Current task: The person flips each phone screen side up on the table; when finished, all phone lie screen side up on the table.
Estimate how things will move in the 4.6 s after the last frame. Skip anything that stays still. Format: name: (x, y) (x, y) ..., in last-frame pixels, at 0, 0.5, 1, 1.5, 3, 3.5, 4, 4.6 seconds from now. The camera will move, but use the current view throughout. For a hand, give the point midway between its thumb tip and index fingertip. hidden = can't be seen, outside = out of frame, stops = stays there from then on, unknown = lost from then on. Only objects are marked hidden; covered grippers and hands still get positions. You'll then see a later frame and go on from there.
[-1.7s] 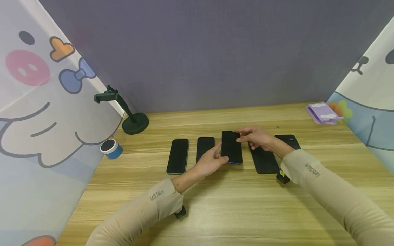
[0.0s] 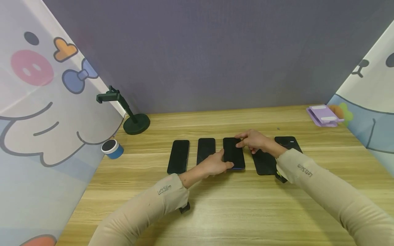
left hand: (229, 157) (231, 159) (233, 165) (233, 165) (264, 167) stops
right hand: (237, 142) (237, 143) (237, 143) (237, 143) (265, 139) (264, 140) (263, 137) (266, 137)

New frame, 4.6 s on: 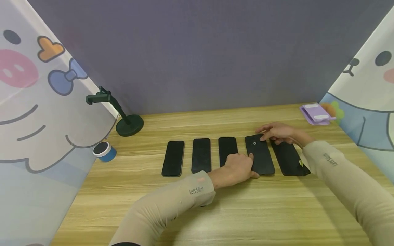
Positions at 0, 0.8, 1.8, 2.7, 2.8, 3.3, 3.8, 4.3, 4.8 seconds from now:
black phone with round camera: (260, 154) (260, 153) (259, 150) (255, 145) (254, 143) (253, 145) (254, 146) (256, 148) (256, 151)
left hand: (259, 168) (258, 167) (276, 163) (260, 152) (257, 150) (248, 145) (249, 147) (252, 153) (251, 155)
right hand: (260, 136) (263, 137) (262, 136) (259, 127) (259, 126) (264, 134) (259, 133) (261, 136) (259, 139)

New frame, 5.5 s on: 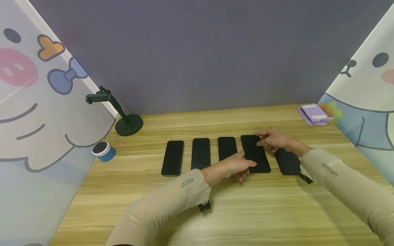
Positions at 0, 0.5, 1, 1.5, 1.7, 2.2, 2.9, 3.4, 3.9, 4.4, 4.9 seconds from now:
left hand: (251, 158) (256, 164) (255, 166) (254, 166) (256, 164) (278, 159) (288, 167) stops
right hand: (258, 141) (258, 140) (258, 140) (258, 141) (259, 139) (282, 136) (286, 138) (286, 139) (286, 137) (289, 137) (292, 137)

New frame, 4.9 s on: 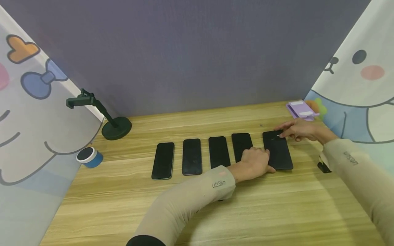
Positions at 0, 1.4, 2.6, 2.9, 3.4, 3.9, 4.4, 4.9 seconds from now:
black phone with camera strip: (278, 150) (277, 146) (270, 142) (269, 143) (271, 143) (274, 148) (275, 148) (274, 152)
left hand: (277, 163) (297, 157) (270, 143) (267, 141) (268, 142) (271, 152) (272, 153) (278, 167)
right hand: (281, 134) (279, 131) (277, 123) (279, 133) (279, 133) (277, 137) stops

